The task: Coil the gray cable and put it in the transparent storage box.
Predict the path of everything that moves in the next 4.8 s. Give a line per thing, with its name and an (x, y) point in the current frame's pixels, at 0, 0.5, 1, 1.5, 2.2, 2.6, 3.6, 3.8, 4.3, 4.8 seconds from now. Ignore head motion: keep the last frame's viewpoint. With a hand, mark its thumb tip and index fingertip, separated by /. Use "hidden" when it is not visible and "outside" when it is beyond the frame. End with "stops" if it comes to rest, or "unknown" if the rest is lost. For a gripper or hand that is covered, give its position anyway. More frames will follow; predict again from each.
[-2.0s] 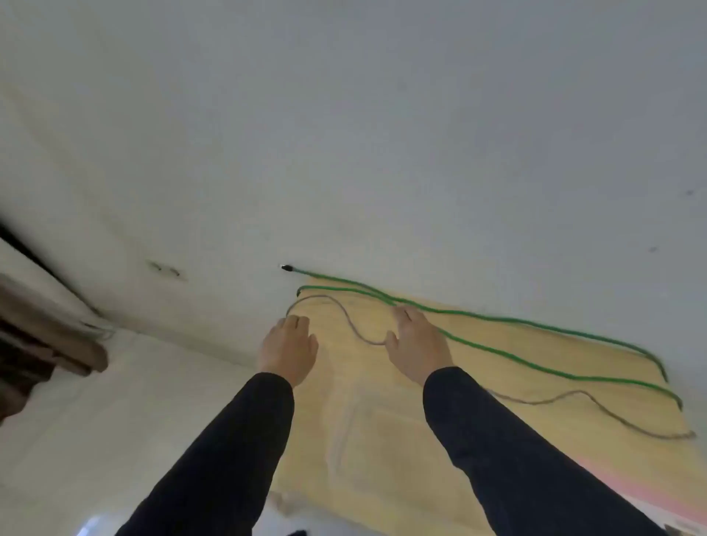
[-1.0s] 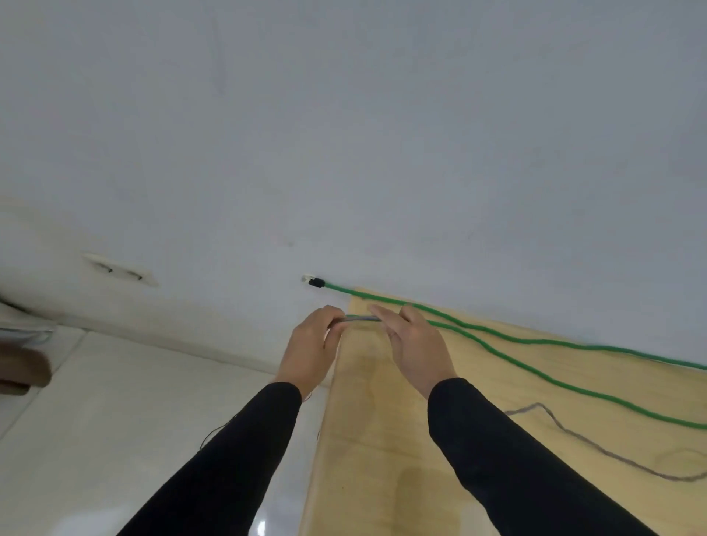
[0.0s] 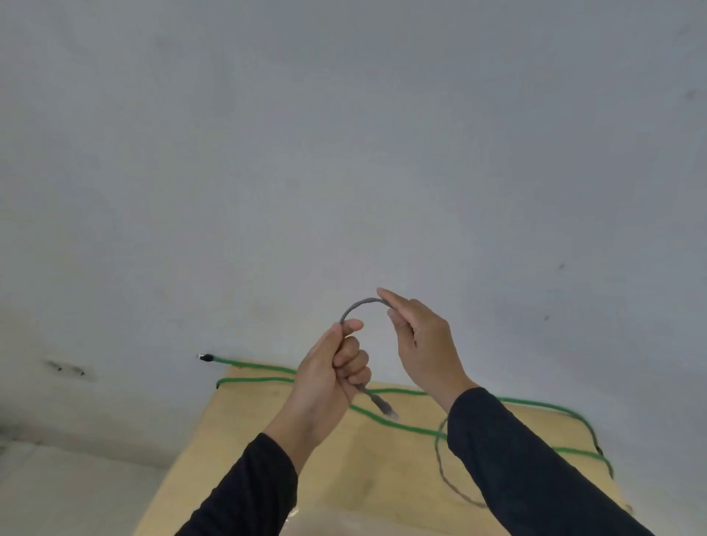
gray ethernet cable: (370, 300) (386, 262) (417, 309) (328, 240) (392, 270) (315, 268) (340, 245) (332, 254) (384, 327) (406, 331)
left hand: (339, 321)/(362, 327) (348, 255)/(372, 240) (392, 297)/(436, 304) (315, 193)/(324, 171) (364, 247)/(414, 232) (293, 227)/(318, 209) (299, 196)/(356, 192) (302, 203)/(345, 202) (381, 295)/(386, 372) (388, 293)/(402, 340)
right hand: (392, 309)/(378, 289) (370, 354)/(366, 347) (436, 265)/(427, 273) (364, 347)/(351, 335) (404, 272)/(384, 282) (371, 324)/(380, 345) (373, 324)/(364, 328) (349, 345)/(341, 340) (381, 315)/(384, 313) (412, 284)/(383, 281)

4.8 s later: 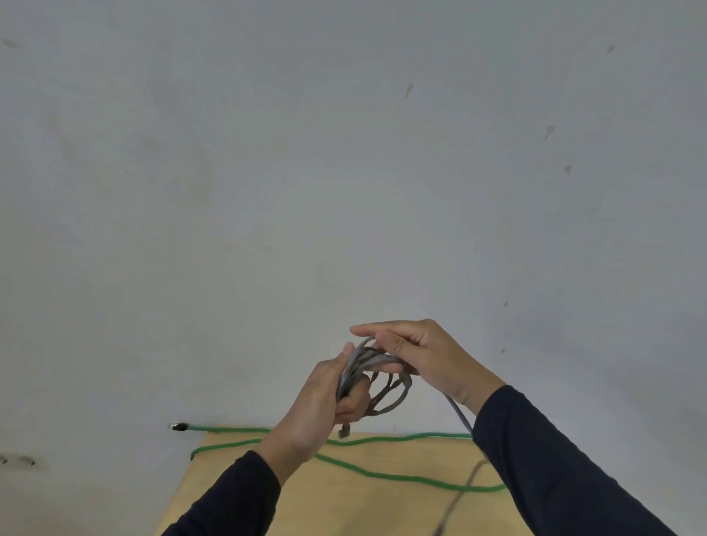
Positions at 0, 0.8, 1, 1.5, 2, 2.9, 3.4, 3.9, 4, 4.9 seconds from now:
gray ethernet cable: (373, 374) (306, 312) (306, 302) (362, 377) (358, 362) (327, 354) (358, 357) (364, 361) (357, 353) (341, 339)
left hand: (354, 341)/(371, 383) (288, 279)/(307, 263) (283, 265)/(304, 251) (353, 356)/(369, 384) (311, 312)/(347, 343) (299, 313)/(323, 310) (330, 319)/(352, 315) (338, 320)/(361, 315) (332, 315)/(356, 310) (306, 310)/(329, 300)
right hand: (375, 332)/(351, 331) (334, 392)/(323, 380) (342, 393)/(332, 384) (365, 349)/(353, 316) (366, 328)/(346, 310) (404, 318)/(392, 323) (412, 311)/(403, 311) (412, 312)/(404, 309) (402, 321)/(395, 318) (378, 325)/(366, 328)

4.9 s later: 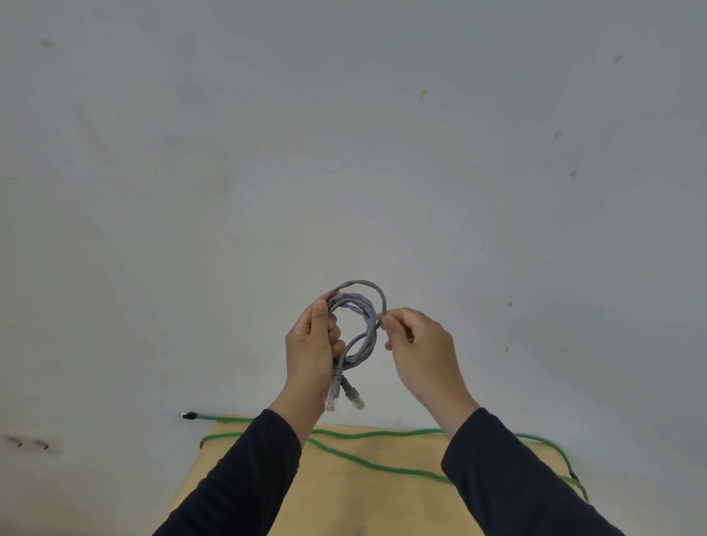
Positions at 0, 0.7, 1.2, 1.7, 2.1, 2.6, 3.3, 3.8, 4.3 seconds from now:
gray ethernet cable: (353, 329) (335, 314) (333, 298) (344, 304) (351, 300) (351, 305) (376, 332) (364, 375) (363, 377)
left hand: (321, 301)/(342, 292) (301, 294)/(321, 286) (296, 281)/(313, 267) (306, 289)/(322, 274) (315, 295)/(330, 279) (316, 297)/(332, 287) (343, 310)/(366, 300) (353, 333)/(378, 332) (342, 334)/(369, 335)
right hand: (389, 317)/(377, 320) (327, 372)/(329, 374) (332, 380)/(341, 381) (359, 362)/(371, 367) (368, 325)/(376, 343) (364, 337)/(370, 345) (361, 341)/(359, 347) (362, 337)/(358, 343) (365, 345)/(358, 328)

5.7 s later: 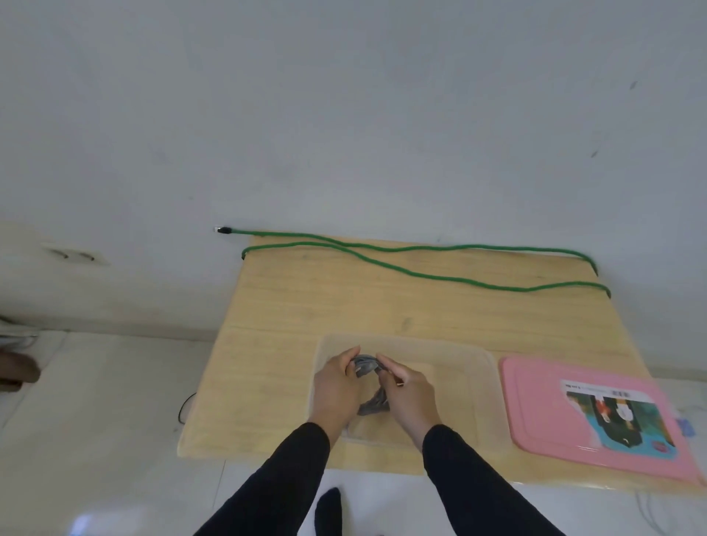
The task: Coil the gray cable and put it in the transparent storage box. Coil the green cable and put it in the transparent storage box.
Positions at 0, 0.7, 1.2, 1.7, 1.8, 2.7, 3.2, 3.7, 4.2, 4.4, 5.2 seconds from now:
green ethernet cable: (425, 276) (425, 276) (425, 276) (425, 276) (425, 276) (383, 295) (330, 159) (410, 196) (480, 158) (458, 89) (466, 163)
left hand: (347, 360)/(356, 343) (358, 376)/(360, 347) (306, 297)/(304, 284) (267, 252)/(270, 236) (269, 255)/(274, 245) (231, 241)/(237, 242) (273, 124)/(291, 137) (437, 81)/(460, 67) (555, 63)/(600, 89) outside (530, 67)/(584, 86)
right hand: (382, 369)/(372, 353) (380, 384)/(375, 370) (353, 321)/(354, 302) (313, 254)/(314, 235) (312, 255)/(311, 239) (284, 237)/(266, 221) (346, 144)/(331, 115) (465, 186)/(450, 167) (619, 27)/(597, 27) (567, 20)/(535, 28) (559, 33)/(561, 19)

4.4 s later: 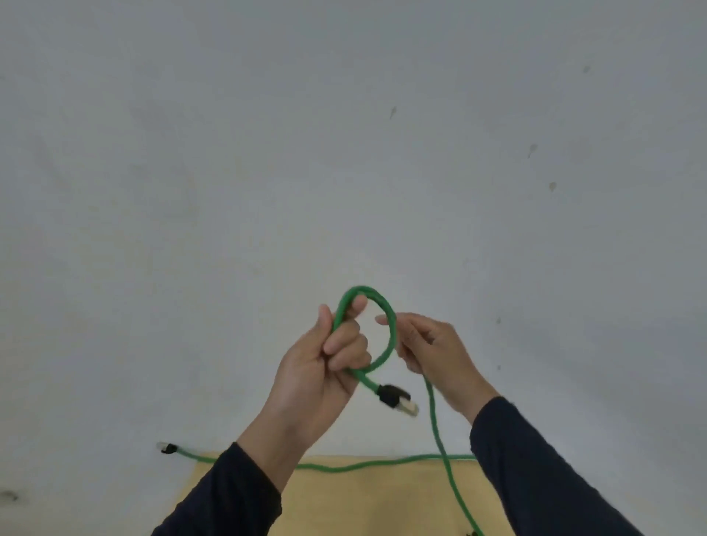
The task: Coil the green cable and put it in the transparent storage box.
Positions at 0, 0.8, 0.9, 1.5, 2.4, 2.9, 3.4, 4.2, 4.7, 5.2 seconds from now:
green ethernet cable: (367, 329) (382, 387) (379, 375) (346, 361) (355, 373) (360, 380) (364, 390) (347, 369) (340, 363) (342, 377)
left hand: (331, 301)/(372, 302) (356, 367)/(403, 372) (346, 350)/(402, 359) (343, 346)/(364, 343) (324, 343)/(348, 333) (327, 345)/(351, 337) (338, 353)/(361, 343) (311, 347)/(334, 337) stops
right hand: (393, 320)/(376, 323) (373, 343)/(369, 338) (385, 328)/(373, 327) (348, 374)/(339, 366) (389, 353)/(363, 341) (412, 336)/(400, 331) (412, 345)/(399, 343) (347, 388)/(349, 344) (333, 398)/(325, 390) (353, 367)/(354, 333)

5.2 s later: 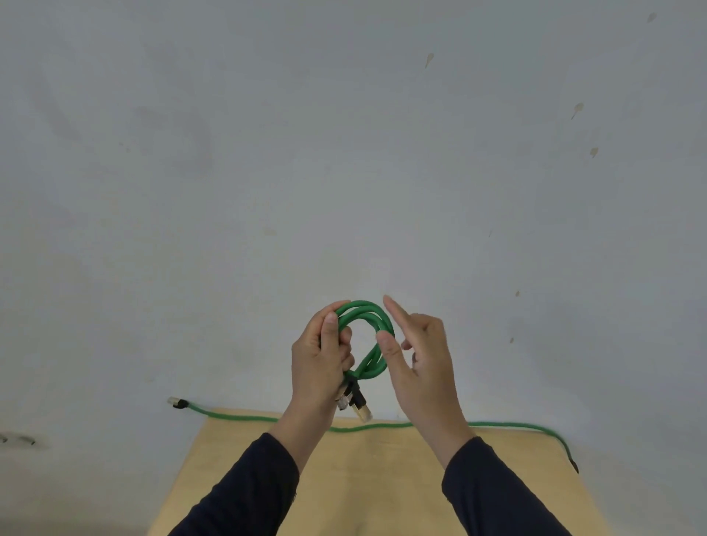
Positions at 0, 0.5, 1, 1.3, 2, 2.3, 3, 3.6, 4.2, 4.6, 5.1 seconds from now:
green ethernet cable: (365, 340) (363, 435) outside outside outside outside outside hidden hidden hidden hidden
green ethernet cable: (381, 425) (381, 425) (381, 425) (381, 425) (381, 425) (381, 425) (381, 425) (381, 425) (345, 443) (367, 384) (334, 365)
left hand: (332, 314)/(354, 304) (346, 402)/(364, 395) outside outside outside outside (222, 490)/(225, 487) (211, 439)/(222, 413) (214, 420)/(227, 405) (224, 344)/(233, 361) (262, 270)/(268, 265)
right hand: (377, 331)/(380, 297) (388, 420)/(386, 389) outside outside outside outside (284, 508)/(295, 470) (253, 426)/(259, 408) (263, 418)/(255, 399) (274, 341)/(277, 335) (340, 384)/(331, 366)

